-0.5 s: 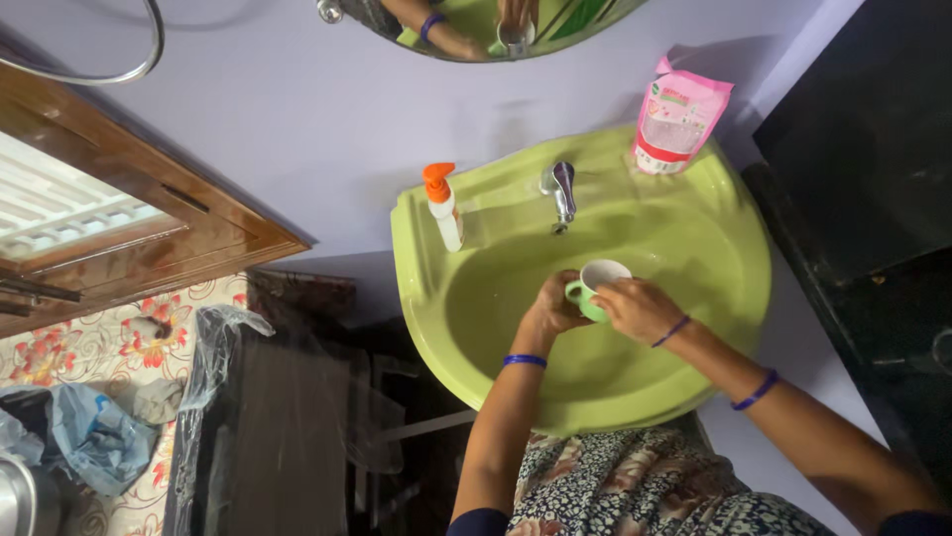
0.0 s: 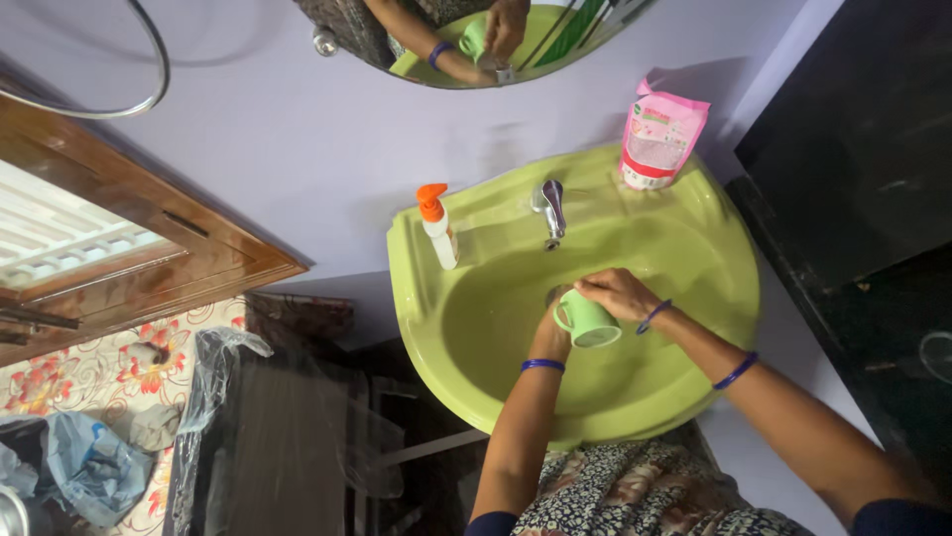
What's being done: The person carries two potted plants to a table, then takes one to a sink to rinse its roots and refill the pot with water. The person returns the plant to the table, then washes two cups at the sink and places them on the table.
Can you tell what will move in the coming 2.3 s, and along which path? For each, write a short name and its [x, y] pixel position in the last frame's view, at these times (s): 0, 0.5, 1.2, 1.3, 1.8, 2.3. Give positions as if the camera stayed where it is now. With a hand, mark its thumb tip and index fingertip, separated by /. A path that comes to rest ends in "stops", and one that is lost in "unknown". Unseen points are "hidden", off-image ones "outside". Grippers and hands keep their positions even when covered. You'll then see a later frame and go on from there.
light green mug: [588, 317] [587, 308] [576, 285] [576, 284] [592, 278] [569, 278]
left hand: [581, 280]/[598, 288] [551, 270]/[576, 290] [592, 297]/[554, 279] [592, 300]/[552, 275] [607, 305]/[569, 261] [587, 292]/[548, 260]
right hand: [581, 288]/[581, 295] [609, 283]/[593, 293] [598, 301]/[588, 295] [598, 301]/[590, 297] [613, 308]/[614, 299] [604, 319]/[598, 299]

